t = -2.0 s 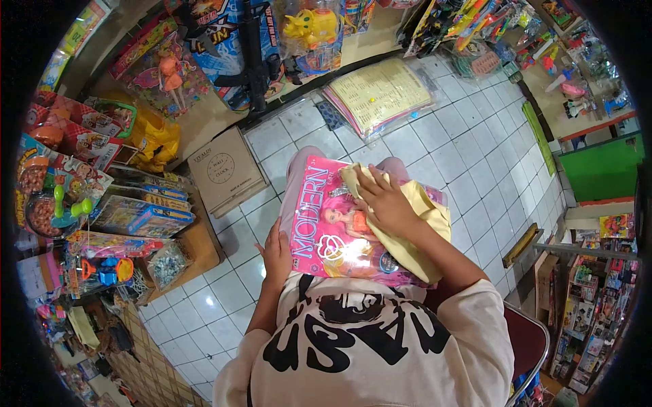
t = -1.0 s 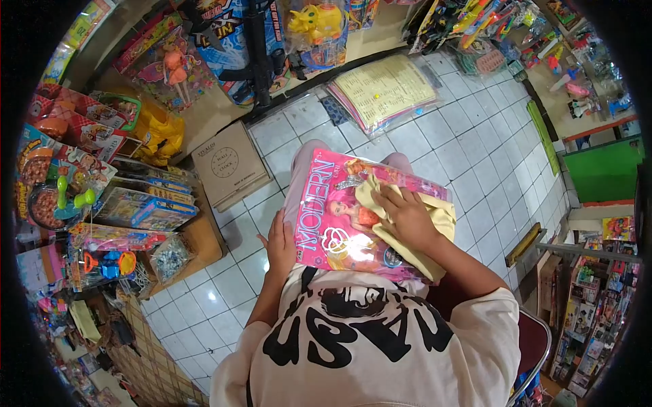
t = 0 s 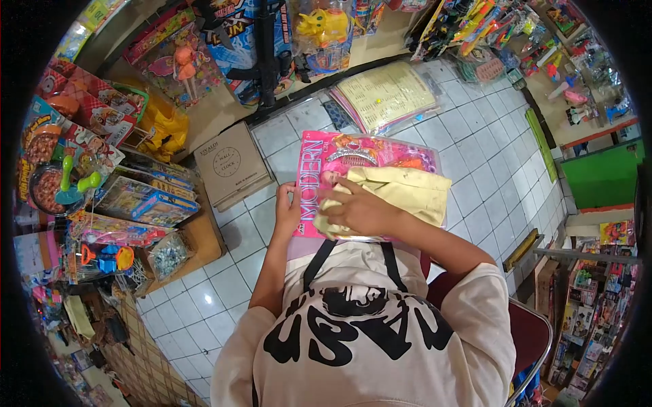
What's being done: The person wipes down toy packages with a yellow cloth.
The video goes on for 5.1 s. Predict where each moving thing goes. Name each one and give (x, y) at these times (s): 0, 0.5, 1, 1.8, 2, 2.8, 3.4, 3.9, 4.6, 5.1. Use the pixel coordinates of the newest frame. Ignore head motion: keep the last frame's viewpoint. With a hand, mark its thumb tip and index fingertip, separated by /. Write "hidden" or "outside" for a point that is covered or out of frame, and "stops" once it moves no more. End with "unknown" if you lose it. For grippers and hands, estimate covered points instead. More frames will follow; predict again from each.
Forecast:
yellow cloth: (392, 197) (422, 193) (409, 196) (410, 165) (411, 169) (419, 190) (411, 171) (427, 189) (376, 207) (383, 204)
right hand: (337, 231)/(331, 222) (422, 245)/(408, 235) (396, 253)/(385, 241) (356, 112)/(353, 92) (333, 136)/(327, 124) (407, 150)/(413, 156) (355, 168)/(350, 144) (425, 153)/(423, 147) (371, 179)/(377, 153) (419, 208)/(424, 206)

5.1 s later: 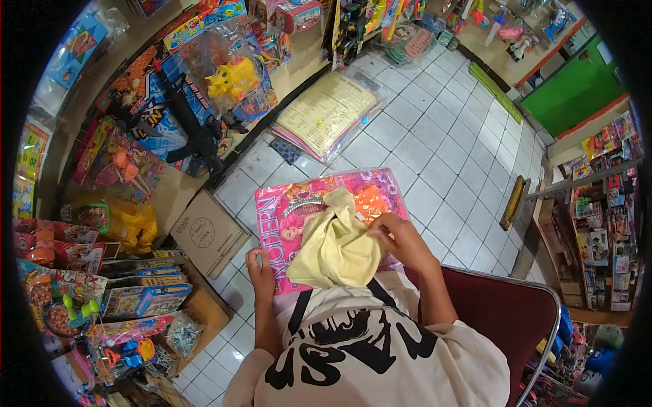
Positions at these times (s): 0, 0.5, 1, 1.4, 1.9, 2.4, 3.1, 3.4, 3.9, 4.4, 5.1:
yellow cloth: (336, 244) (325, 232) (323, 219) (278, 198) (191, 240) (236, 159) (316, 216) (297, 209) (311, 208) (331, 182) (291, 209)
left hand: (264, 252)/(265, 254) (251, 261)/(247, 260) (342, 242)/(342, 231) (214, 204)/(227, 183) (50, 200)/(78, 183) (126, 33)/(145, 37) (375, 257)/(386, 232) (347, 209)/(339, 184) (360, 252)/(376, 238) (359, 141)/(360, 126) (339, 174)/(340, 184)
right hand: (373, 235)/(377, 230) (393, 215)/(392, 199) (392, 222)/(395, 200) (391, 220)/(392, 198) (391, 219)/(391, 199) (390, 220)/(391, 199) (402, 219)/(391, 199) (396, 217)/(394, 198) unknown

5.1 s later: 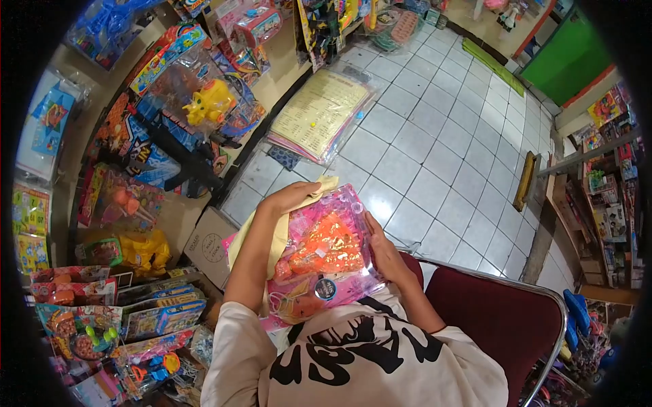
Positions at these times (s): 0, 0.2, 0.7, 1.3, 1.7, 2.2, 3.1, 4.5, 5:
yellow cloth: (278, 226) (278, 227) (267, 228) (276, 221) (269, 226) (306, 222) (295, 230) (322, 251) (317, 245)
left hand: (321, 185)/(325, 193) (317, 178)/(323, 185) (316, 185)/(308, 194) (326, 232)/(333, 215) (283, 181)/(296, 181) (358, 267)/(371, 252) (365, 240)/(358, 208) (347, 308)/(357, 297) (378, 290)/(389, 268)

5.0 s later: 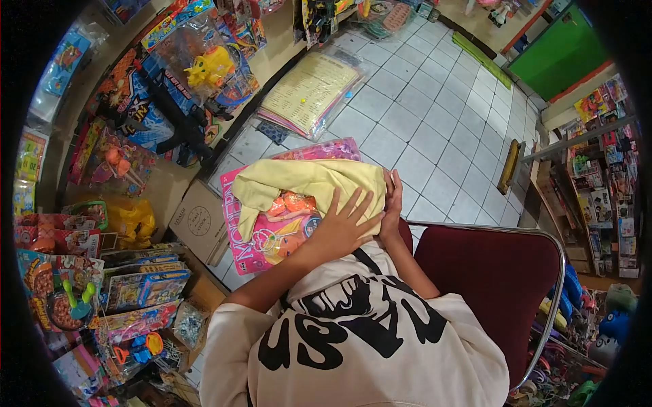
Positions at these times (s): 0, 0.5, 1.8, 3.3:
yellow cloth: (311, 188) (300, 203) (291, 216) (319, 198)
left hand: (371, 235)/(381, 212) (284, 270)/(293, 258) (251, 207)/(235, 190) (255, 211)/(239, 192)
right hand: (401, 191)/(395, 169) (405, 186)/(392, 169) (328, 219)/(317, 204) (358, 179)/(370, 166)

